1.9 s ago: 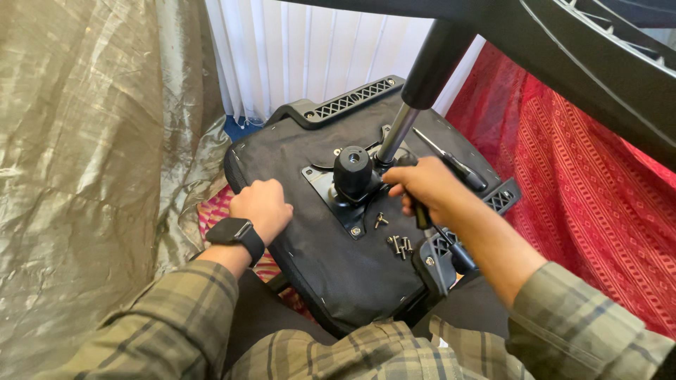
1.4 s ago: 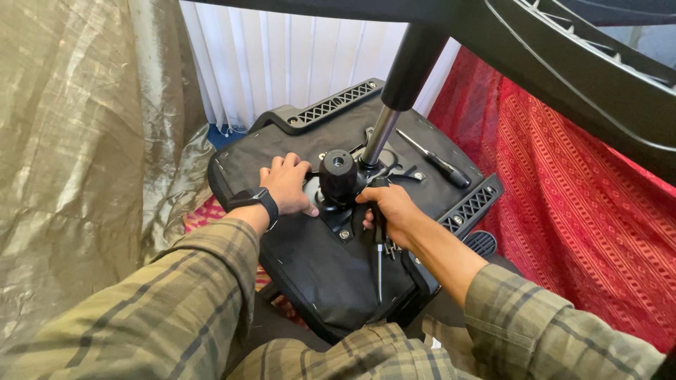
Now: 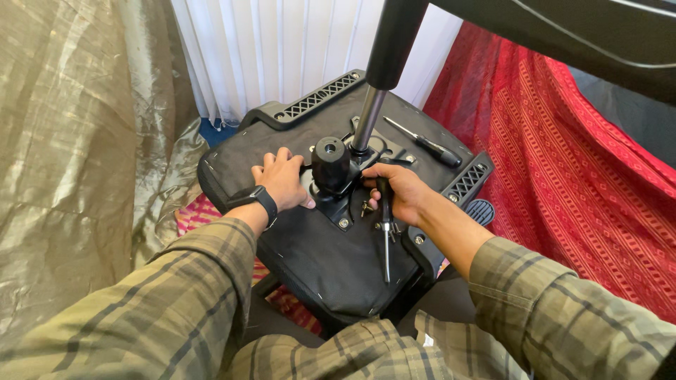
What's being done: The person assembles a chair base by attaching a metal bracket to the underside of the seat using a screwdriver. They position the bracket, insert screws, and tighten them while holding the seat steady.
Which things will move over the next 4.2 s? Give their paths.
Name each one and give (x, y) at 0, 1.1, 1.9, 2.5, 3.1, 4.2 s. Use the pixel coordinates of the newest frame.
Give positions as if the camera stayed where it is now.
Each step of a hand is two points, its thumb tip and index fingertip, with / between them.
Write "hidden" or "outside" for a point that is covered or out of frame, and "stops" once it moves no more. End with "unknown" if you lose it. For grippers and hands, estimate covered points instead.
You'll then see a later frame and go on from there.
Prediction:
black office chair: (343, 182) (340, 176) (326, 155) (328, 149) (376, 171) (368, 168)
long black-handled screwdriver: (386, 220) (491, 242) (454, 222) (459, 204) (513, 208) (455, 217)
left hand: (312, 207)/(303, 167) (250, 177)/(247, 180) (238, 161)/(228, 156) (244, 164)/(236, 160) (302, 208)/(296, 212) (279, 172)/(245, 153)
right hand: (367, 171)/(365, 176) (435, 192)/(440, 206) (422, 169)/(425, 173) (425, 155)/(431, 159) (468, 168)/(476, 180) (435, 219)/(470, 220)

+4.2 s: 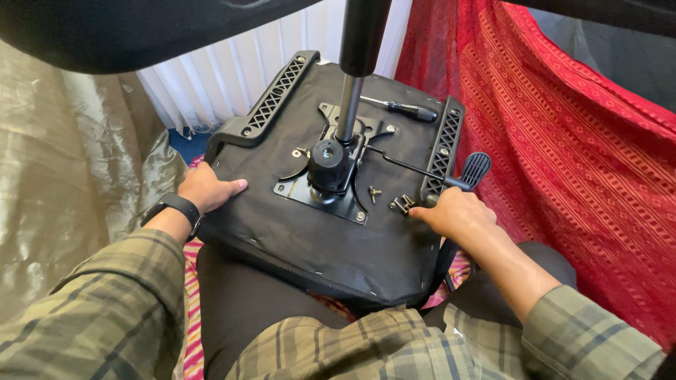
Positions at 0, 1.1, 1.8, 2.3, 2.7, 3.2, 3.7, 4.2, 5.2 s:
black office chair: (336, 169) (369, 159) (401, 167) (401, 170) (404, 168) (405, 165) (408, 163) (410, 163) (414, 169)
long black-handled screwdriver: (432, 211) (481, 164) (512, 175) (463, 167) (466, 162) (439, 118) (449, 109) stops
left hand: (244, 184)/(206, 169) (286, 205)/(264, 215) (309, 216)/(277, 224) (315, 162)/(293, 152) (321, 165)/(291, 160) (317, 165)/(299, 165) (329, 178)/(307, 178) (362, 147)/(347, 123) (368, 160)/(361, 117)
right hand: (411, 216)/(449, 211) (462, 179)/(491, 155) (492, 189)/(518, 168) (442, 161)/(462, 148) (424, 124)/(438, 121) (417, 104)/(433, 110) (426, 100)/(443, 107) (423, 101)/(437, 105) (427, 100)/(445, 101)

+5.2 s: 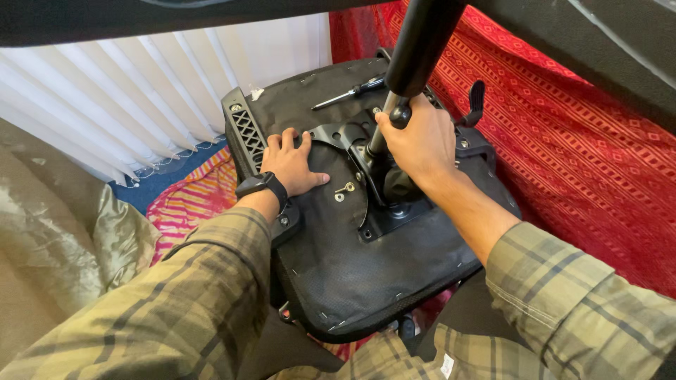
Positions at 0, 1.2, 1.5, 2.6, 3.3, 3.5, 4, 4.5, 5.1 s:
black office chair: (380, 185) (380, 185) (379, 185) (373, 187) (371, 185) (374, 185) (374, 188) (381, 194) (394, 203)
long black-handled screwdriver: (404, 122) (406, 129) (412, 128) (433, 186) (429, 191) (430, 191) (429, 190) (466, 204) (424, 173)
left hand: (326, 180)/(305, 132) (327, 184)/(313, 141) (325, 188)/(318, 150) (355, 236)/(357, 225) (354, 227)/(353, 222) (354, 226)/(355, 221) (354, 229)/(355, 221) (291, 195)/(244, 179) (302, 193)/(290, 198)
right hand: (378, 114)/(397, 108) (379, 115)/(401, 106) (385, 116)/(403, 105) (400, 200)/(420, 159) (396, 199)/(421, 160) (397, 197)/(422, 160) (398, 200)/(421, 163) (415, 163)/(437, 144) (430, 73)/(421, 90)

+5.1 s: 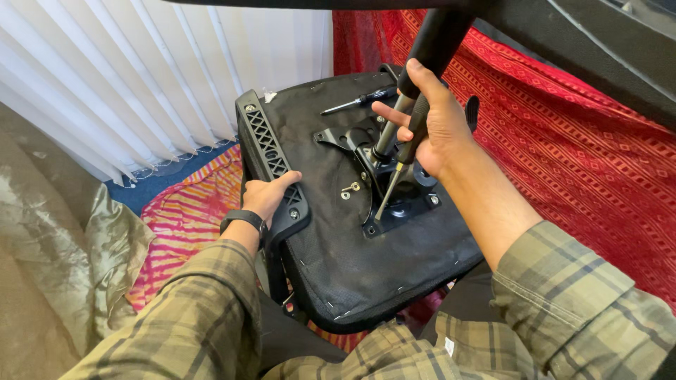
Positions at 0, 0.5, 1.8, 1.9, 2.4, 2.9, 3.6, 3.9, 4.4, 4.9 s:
black office chair: (380, 185) (376, 183) (324, 189) (315, 187) (305, 173) (300, 160) (295, 146) (297, 144) (306, 148) (298, 149)
long black-handled screwdriver: (407, 153) (403, 145) (361, 134) (349, 134) (339, 117) (327, 99) (320, 86) (322, 85) (336, 91) (328, 88)
left hand: (297, 176)/(285, 183) (298, 173)/(257, 186) (256, 215)/(253, 213) (248, 216)/(241, 218) (236, 205)/(233, 211) (235, 195)/(233, 206) (246, 189)/(241, 205) (258, 191)/(249, 212) (255, 186)/(250, 207) (243, 183)/(248, 190)
right hand: (415, 66)/(408, 82) (419, 86)/(416, 87) (373, 78)/(351, 74) (356, 73)/(334, 70) (336, 57)/(314, 61) (320, 41)/(301, 49) (311, 23)/(289, 33) (317, 22)/(292, 31) (333, 29)/(307, 37) (321, 24)/(297, 35)

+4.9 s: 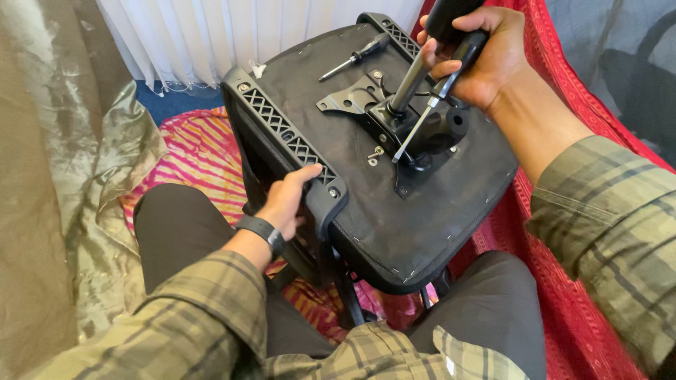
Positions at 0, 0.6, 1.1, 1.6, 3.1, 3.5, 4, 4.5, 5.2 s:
black office chair: (384, 146) (376, 142) (371, 139) (366, 140) (365, 147) (361, 141) (365, 133) (352, 131) (354, 126)
long black-handled screwdriver: (441, 90) (439, 90) (438, 86) (427, 74) (412, 85) (408, 83) (414, 86) (403, 85) (402, 78)
left hand: (314, 165)/(311, 174) (244, 67)/(220, 74) (233, 66)/(234, 74) (213, 83)/(217, 88) (215, 174)/(216, 177) (247, 208)/(247, 209) (243, 183)/(239, 190) (247, 165)/(246, 167) (255, 159)/(246, 159)
right hand: (466, 18)/(429, 24) (470, 20)/(429, 19) (473, 17)/(431, 9) outside (447, 9)/(392, 12) (438, 14)/(388, 11) (422, 17)/(395, 21) (415, 10)/(395, 14) (416, 6)/(401, 9)

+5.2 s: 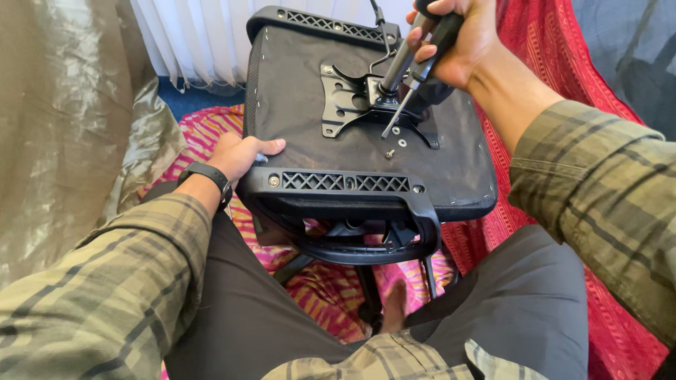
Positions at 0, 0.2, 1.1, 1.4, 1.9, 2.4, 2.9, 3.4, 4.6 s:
black office chair: (373, 116) (374, 116) (369, 110) (373, 114) (375, 123) (384, 127) (382, 106) stops
long black-handled screwdriver: (421, 72) (422, 71) (421, 67) (423, 72) (438, 102) (451, 136) (372, 160) (370, 153) (384, 164)
left hand: (279, 143)/(271, 145) (279, 144)/(271, 147) (289, 152)/(282, 142) (290, 152)/(278, 152) (283, 152)/(241, 160) (292, 159)/(261, 136) (316, 147)/(320, 120) (317, 143)/(320, 127) (327, 152)/(331, 119)
right hand: (437, 3)/(423, 6) (437, 5)/(423, 7) outside outside/(424, 6) (441, 31)/(434, 34) (433, 86)/(436, 92) (361, 168)/(367, 156) (353, 163)/(364, 156) (365, 118)/(367, 130)

